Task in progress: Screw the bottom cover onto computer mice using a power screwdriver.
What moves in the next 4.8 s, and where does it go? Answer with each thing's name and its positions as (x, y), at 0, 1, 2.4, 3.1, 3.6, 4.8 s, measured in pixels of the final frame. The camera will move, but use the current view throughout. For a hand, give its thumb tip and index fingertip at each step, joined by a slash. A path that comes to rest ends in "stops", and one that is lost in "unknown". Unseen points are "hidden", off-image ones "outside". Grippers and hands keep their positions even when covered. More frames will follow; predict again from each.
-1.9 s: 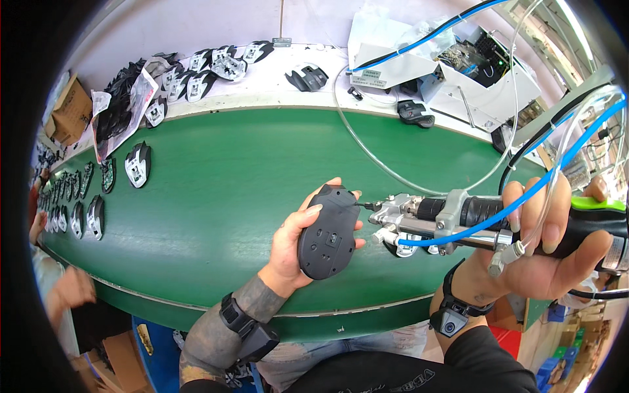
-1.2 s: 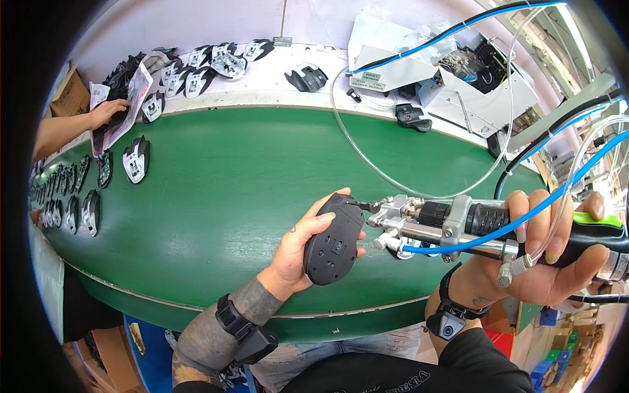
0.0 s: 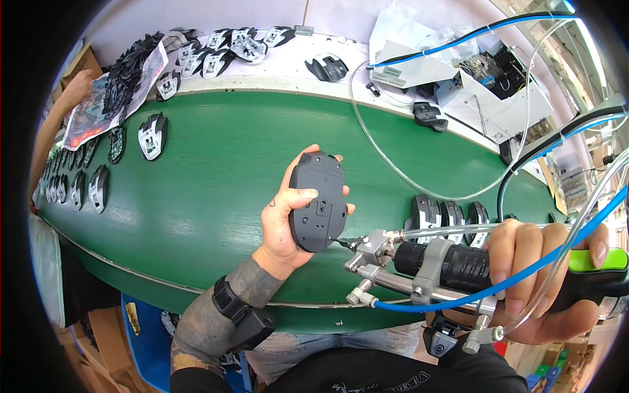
power screwdriver: (484, 271) (480, 284) (575, 236) (537, 228) (528, 230) (527, 226)
black and white computer mouse: (317, 201) (336, 205) (413, 246) stops
black and white computer mouse: (152, 136) (152, 136) (172, 127) (370, 220) (360, 226) (343, 208)
left hand: (308, 194)/(319, 147) (341, 206)/(343, 169) (191, 130)/(175, 115) (337, 187)/(354, 170) (346, 193)/(365, 177) (322, 176)/(340, 157)
right hand: (593, 315)/(600, 238) (586, 341)/(600, 244) (598, 244)/(574, 176) (613, 280)/(623, 190) (613, 290)/(622, 201) (615, 289)/(612, 210)

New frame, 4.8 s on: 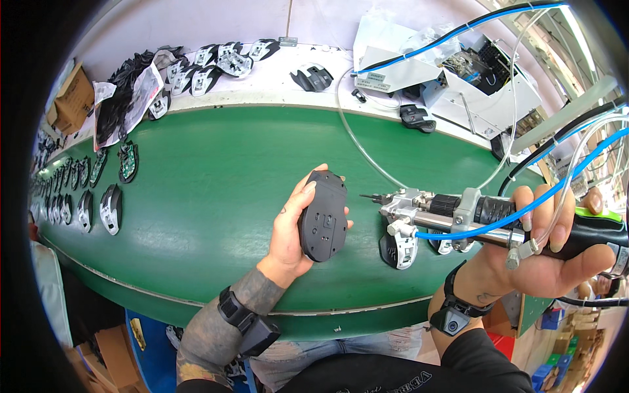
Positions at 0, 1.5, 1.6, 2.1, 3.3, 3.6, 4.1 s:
power screwdriver: (506, 218) (504, 221) (500, 227) (479, 257) (473, 279) (498, 237) (559, 197)
black and white computer mouse: (323, 216) (334, 229) (312, 208) (309, 205) (323, 217) (314, 186) (312, 203)
left hand: (310, 187)/(328, 167) (322, 200)/(345, 179) (299, 179)/(312, 163) (288, 176)/(306, 153) (305, 187)/(318, 170) (332, 198)/(322, 167) (319, 199)/(308, 171)
right hand: (606, 271)/(594, 193) (604, 278)/(586, 201) (606, 286)/(600, 201) (599, 303)/(587, 228) (587, 327)/(579, 251) (603, 270)/(575, 183) (597, 216)/(557, 156)

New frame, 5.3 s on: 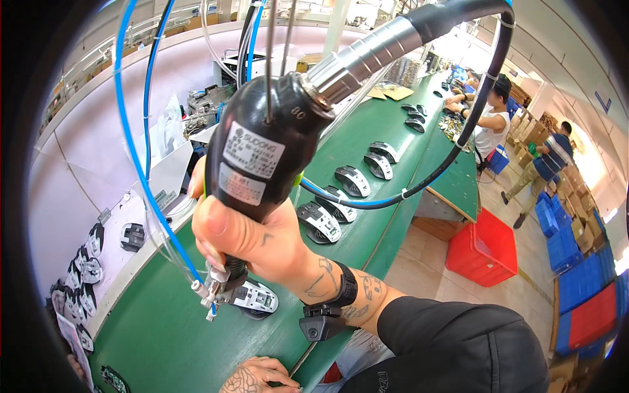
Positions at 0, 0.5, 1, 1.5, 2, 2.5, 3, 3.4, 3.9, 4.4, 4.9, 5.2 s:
power screwdriver: (251, 172) (238, 181) (241, 184) (219, 252) (215, 253) (208, 246) (198, 246) (212, 245) (208, 258) (201, 276) (203, 278) (194, 259)
black and white mouse shell: hidden hidden hidden hidden (132, 392) (121, 371) (122, 369) stops
left hand: (296, 391)/(295, 384) outside/(299, 388) (306, 392)/(301, 383) (182, 349)/(165, 342) (126, 379)/(111, 379) (114, 355)/(102, 355) (117, 353)/(108, 355) unknown
right hand: (202, 213)/(193, 181) (192, 233)/(188, 197) (189, 235)/(187, 202) (228, 217)/(194, 196) (211, 243)/(192, 208) (201, 262)/(188, 206) (193, 251)/(185, 207) (213, 244)/(195, 200) (216, 243)/(184, 197) (248, 231)/(176, 207) (253, 201)/(166, 191) (190, 245)/(171, 204)

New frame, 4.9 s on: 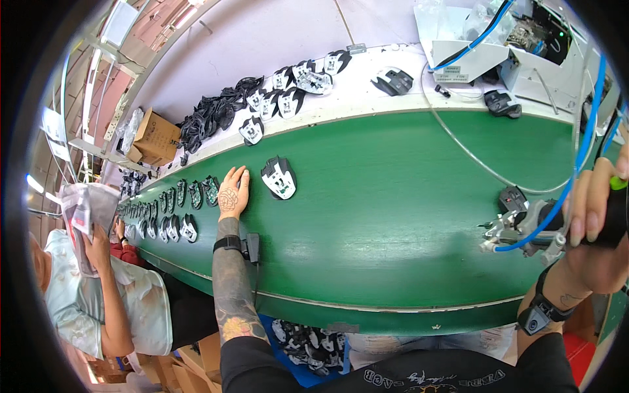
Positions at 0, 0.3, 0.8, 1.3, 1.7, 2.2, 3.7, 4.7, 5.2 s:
power screwdriver: (570, 216) (594, 204) (587, 219) (574, 216) (573, 218) (580, 221) (544, 267) (542, 281) (543, 285)
black and white mouse shell: (278, 178) (281, 182) (409, 198) (427, 228) (425, 229) (421, 225) (400, 214) (413, 221) (435, 232)
black and white mouse shell: (236, 189) (254, 197) stops
left hand: (247, 176)/(243, 168) (272, 162)/(260, 155) (387, 174)/(411, 162) (416, 212)/(433, 183) (415, 213)/(435, 184) (413, 209)/(425, 183) (390, 196)/(399, 166) (408, 204)/(415, 177) (437, 205)/(437, 187)

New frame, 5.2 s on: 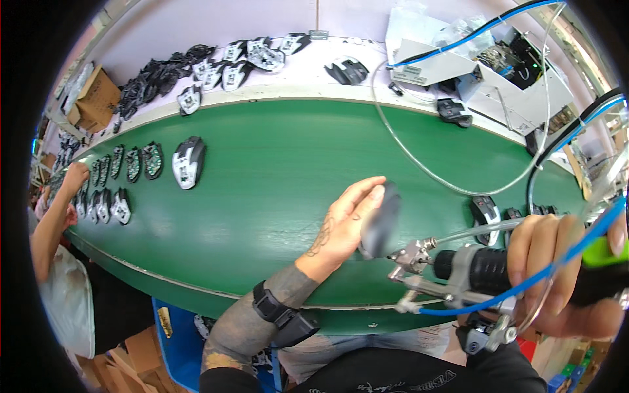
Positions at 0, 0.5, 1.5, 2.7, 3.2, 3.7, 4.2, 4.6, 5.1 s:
power screwdriver: (506, 272) (541, 239) (541, 219) (543, 212) (545, 207) (547, 209) (528, 242) (534, 240) (548, 235)
black and white mouse shell: (380, 220) (422, 230) stops
black and white mouse shell: (189, 162) (190, 159) (407, 207) (391, 188) (405, 189) (413, 182) (365, 168) (374, 164) (349, 166)
left hand: (376, 195)/(375, 177) (206, 157)/(182, 142) (371, 211)/(380, 176) (349, 185)/(358, 158) (359, 198)/(373, 162) (363, 198)/(377, 159) (332, 176)/(340, 142) (335, 177)/(345, 141) (327, 163)/(328, 144)
right hand: (593, 332)/(624, 218) (617, 263)/(589, 147) unknown

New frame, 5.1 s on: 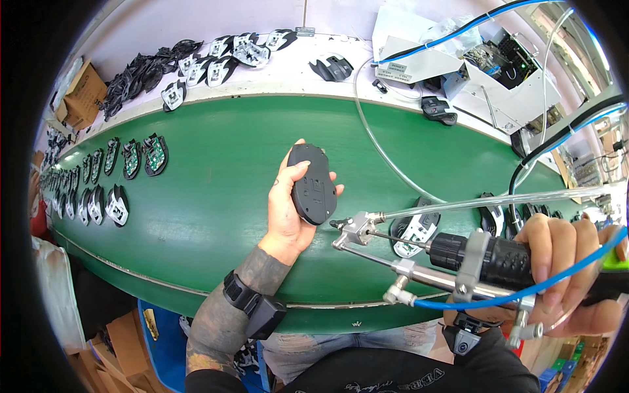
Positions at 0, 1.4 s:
power screwdriver: (511, 263) (546, 210)
black and white mouse shell: (312, 184) (345, 183)
left hand: (303, 166)/(307, 144) (359, 193)/(347, 170)
right hand: (606, 326)/(620, 238) (600, 220)/(602, 181)

